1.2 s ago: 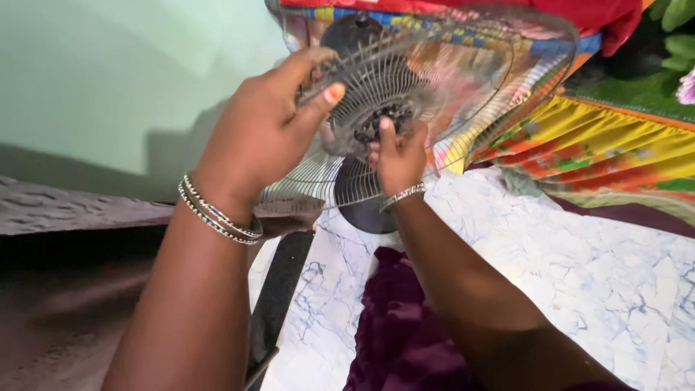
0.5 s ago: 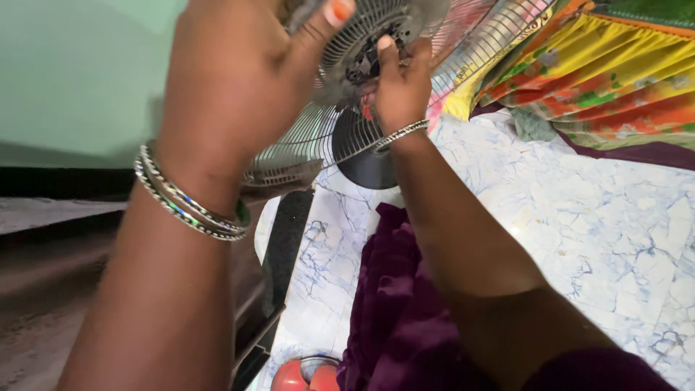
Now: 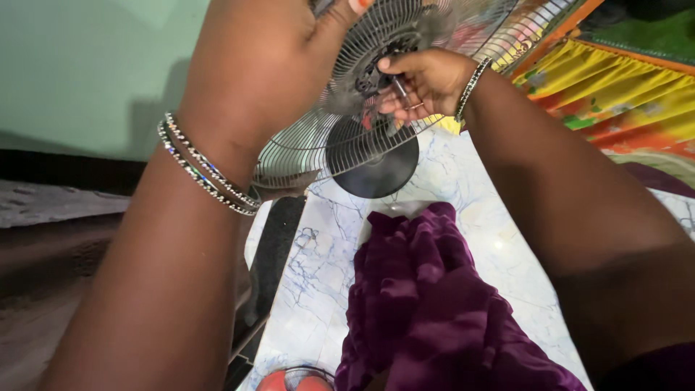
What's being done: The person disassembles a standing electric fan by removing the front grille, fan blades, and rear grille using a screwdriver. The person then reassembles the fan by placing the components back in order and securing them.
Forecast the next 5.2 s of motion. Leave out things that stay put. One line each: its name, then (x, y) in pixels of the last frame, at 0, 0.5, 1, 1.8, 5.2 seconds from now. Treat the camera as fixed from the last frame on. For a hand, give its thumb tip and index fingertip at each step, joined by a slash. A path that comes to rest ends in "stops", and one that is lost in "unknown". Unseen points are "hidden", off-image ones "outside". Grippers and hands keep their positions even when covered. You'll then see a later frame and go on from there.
round wire fan grille: (396, 63) (400, 62) (400, 54) (422, 52) hidden
black plastic lock nut: (395, 65) (397, 68) (397, 71) (408, 71) (392, 61)
left hand: outside/(312, 53) (387, 15)/(341, 27) (408, 32)/(373, 10) outside/(360, 5) unknown
right hand: (378, 62)/(380, 88) (380, 64)/(384, 78) (378, 76)/(381, 81) (398, 64)/(416, 77) (384, 93)/(411, 40)

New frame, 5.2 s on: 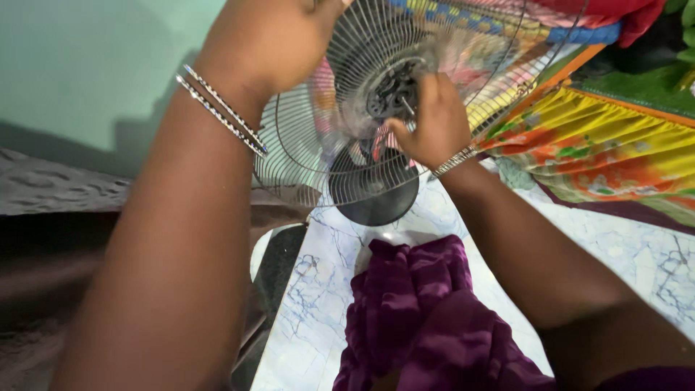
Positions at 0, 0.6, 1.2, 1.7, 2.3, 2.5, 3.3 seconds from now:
right hand: (393, 120)/(418, 76) (392, 121)/(413, 88) (386, 110)/(422, 84) (388, 109)/(417, 80) (392, 119)/(417, 81) (386, 99)/(424, 81) (384, 114)/(417, 78)

